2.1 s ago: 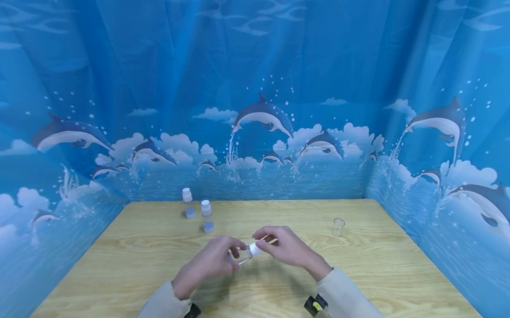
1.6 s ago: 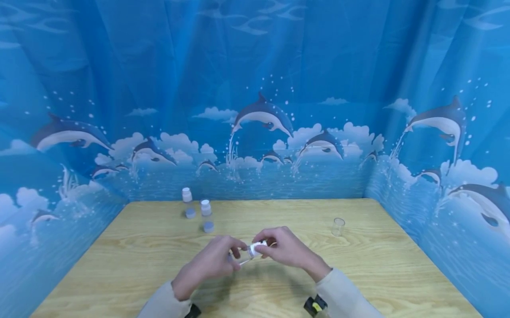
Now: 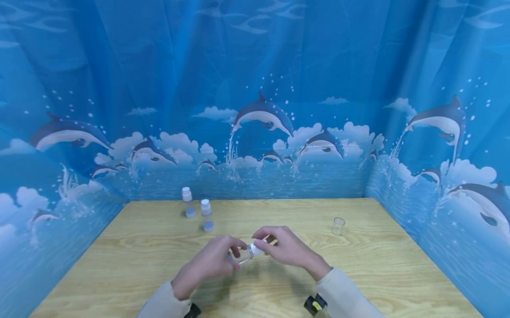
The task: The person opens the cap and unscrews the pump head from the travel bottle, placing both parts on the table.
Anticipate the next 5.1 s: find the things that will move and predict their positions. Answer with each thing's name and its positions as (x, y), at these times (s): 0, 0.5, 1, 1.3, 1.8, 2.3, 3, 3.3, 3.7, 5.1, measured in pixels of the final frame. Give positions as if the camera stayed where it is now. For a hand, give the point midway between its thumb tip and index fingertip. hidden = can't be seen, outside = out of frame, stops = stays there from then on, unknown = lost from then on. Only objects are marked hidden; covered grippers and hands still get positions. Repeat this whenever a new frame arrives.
white pump head: (257, 248) (258, 244) (259, 242) (259, 242) (257, 244) (258, 243) (259, 242) (260, 241) (267, 239) (308, 238)
right hand: (252, 242) (252, 245) (253, 245) (252, 245) (253, 240) (252, 244) (253, 246) (256, 245) (262, 244) (301, 244)

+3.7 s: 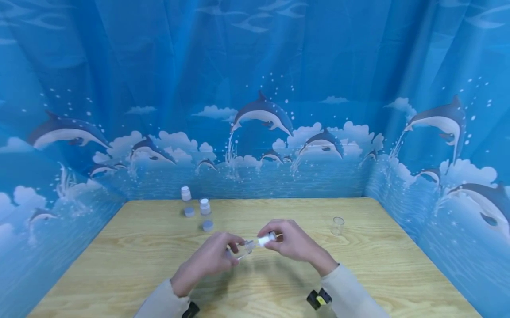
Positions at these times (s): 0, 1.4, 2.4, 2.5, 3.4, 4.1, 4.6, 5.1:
white pump head: (267, 238) (308, 237) (335, 238) (337, 240) (348, 253) stops
right hand: (261, 244) (300, 244) (330, 245) (333, 246) (342, 250) stops

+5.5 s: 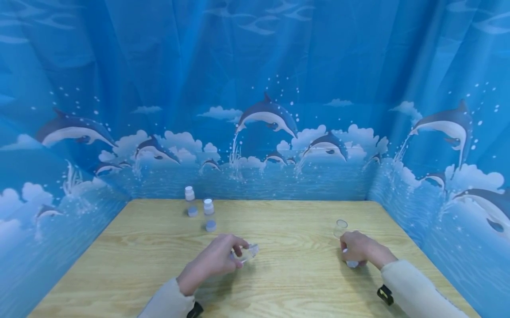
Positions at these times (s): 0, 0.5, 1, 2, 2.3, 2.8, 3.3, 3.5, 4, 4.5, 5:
left hand: (245, 260) (245, 260) (245, 260) (244, 260) (244, 260) (244, 260) (244, 260) (245, 260) (245, 260) (244, 259) (235, 254)
right hand: (344, 255) (344, 256) (347, 255) (347, 255) (347, 255) (349, 255) (348, 256) (348, 256) (345, 255) (344, 255) (341, 244)

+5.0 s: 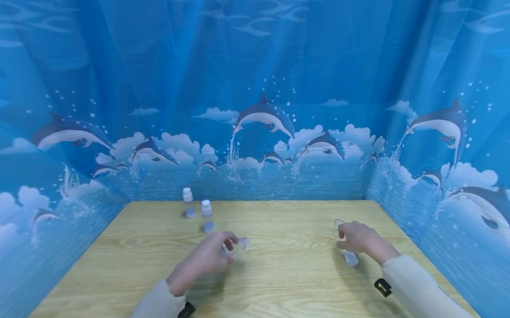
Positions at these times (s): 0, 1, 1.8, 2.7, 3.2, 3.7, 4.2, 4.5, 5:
clear travel bottle body: (234, 249) (183, 238) (168, 241) stops
left hand: (233, 255) (187, 239) (170, 242) (167, 240) (168, 239) (187, 216) (199, 219) (203, 219) (208, 223)
right hand: (338, 243) (303, 240) (291, 243) unknown

